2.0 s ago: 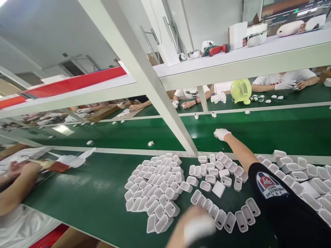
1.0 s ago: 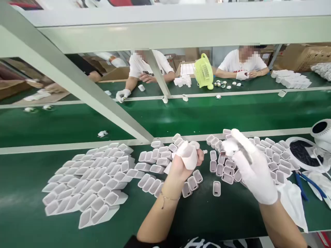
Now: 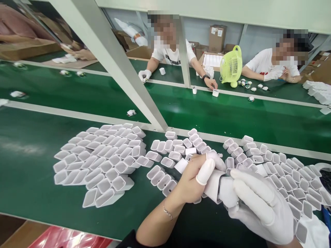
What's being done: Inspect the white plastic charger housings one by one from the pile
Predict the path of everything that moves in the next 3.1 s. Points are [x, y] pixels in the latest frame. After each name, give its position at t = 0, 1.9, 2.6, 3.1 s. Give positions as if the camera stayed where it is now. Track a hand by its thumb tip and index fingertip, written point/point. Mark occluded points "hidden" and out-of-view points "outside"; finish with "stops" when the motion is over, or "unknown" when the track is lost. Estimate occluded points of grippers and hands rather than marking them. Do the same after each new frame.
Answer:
white-topped charger circuit board: [229, 192] [250, 198] [223, 190] [224, 191]
left hand: [216, 159]/[224, 179] [215, 155]/[217, 176] stops
right hand: [227, 202]/[236, 182] [248, 224]/[269, 187] [225, 190]/[228, 176] [228, 192]/[228, 179]

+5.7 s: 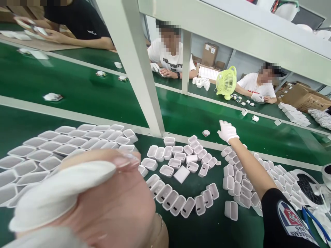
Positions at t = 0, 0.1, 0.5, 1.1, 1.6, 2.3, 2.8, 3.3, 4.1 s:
white charger housing: hidden hidden hidden [216, 155] [234, 181] [238, 184] [238, 184] [239, 188] [230, 183]
white-topped charger circuit board: [206, 133] [206, 133] [218, 133] [259, 161] [262, 189] [258, 187] [254, 185] [253, 189] [241, 184]
right hand: [215, 130]/[216, 126] [209, 132]/[209, 128] [214, 132]/[214, 131] [256, 164]/[256, 152] [260, 192]/[262, 186] [255, 200]/[246, 177] [253, 187]/[241, 172] [248, 192]/[239, 169] [253, 185]/[237, 160]

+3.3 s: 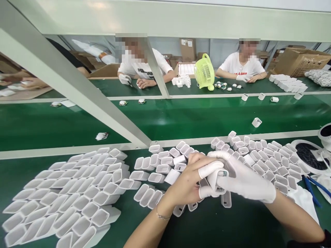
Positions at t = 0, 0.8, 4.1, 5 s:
white charger housing: [217, 179] [207, 176] [223, 131] [223, 131]
white charger housing: hidden hidden [138, 195] [208, 195]
white-topped charger circuit board: [221, 179] [205, 177] hidden hidden
white-topped charger circuit board: [102, 136] [102, 136] [201, 153] [220, 190]
left hand: [223, 196]/[226, 164] [206, 194]/[216, 165] [132, 206]/[137, 206] [210, 204]/[215, 182]
right hand: [215, 184]/[208, 161] [215, 176]/[207, 153] [219, 144]/[214, 140] [227, 205]/[229, 177]

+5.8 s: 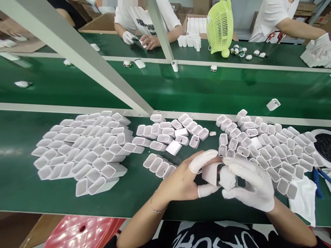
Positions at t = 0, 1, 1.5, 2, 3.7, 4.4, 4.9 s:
white charger housing: [211, 174] [215, 175] [225, 174] [225, 173] [223, 172] [213, 160] [206, 127]
left hand: [219, 186]/[221, 156] [221, 189]/[223, 156] [226, 188]/[229, 160] [223, 190]/[227, 159] [219, 185]/[228, 159] [200, 163]/[204, 141] [185, 121]/[195, 125]
right hand: [225, 190]/[231, 165] [221, 195]/[223, 172] [223, 176]/[216, 172] [212, 181]/[209, 154] [218, 169]/[207, 159] [240, 168]/[245, 134] [229, 179]/[229, 157]

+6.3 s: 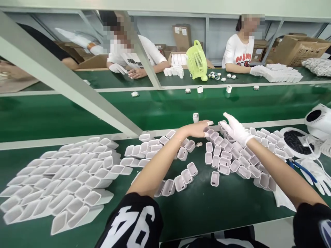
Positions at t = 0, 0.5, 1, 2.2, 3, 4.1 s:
left hand: [206, 136]/[213, 124] [205, 130]/[206, 123] [211, 136]/[209, 134] [215, 138]/[215, 136] [193, 154]/[197, 156] [308, 158]/[310, 161]
right hand: [221, 123]/[223, 113] [211, 128]/[210, 122] [221, 130]/[222, 127] [211, 136]/[209, 134] [207, 141]/[206, 134] unknown

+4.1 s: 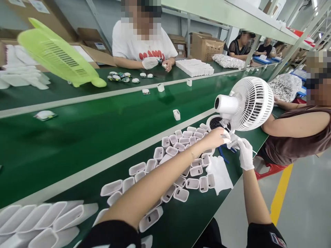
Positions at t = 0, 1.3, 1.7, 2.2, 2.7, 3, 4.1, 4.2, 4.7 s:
white-topped charger circuit board: [45, 115] [45, 115] [45, 115] [88, 140] [126, 162] [135, 148] hidden hidden hidden
white power cable with plug: [231, 140] [231, 134] [227, 145] [217, 178] stops
left hand: [226, 142]/[228, 143] [193, 137]/[198, 139] [17, 156]/[11, 147] [91, 139]/[88, 144] [115, 160]/[112, 182] [94, 196]/[109, 180] outside/[64, 244] outside outside/[73, 247]

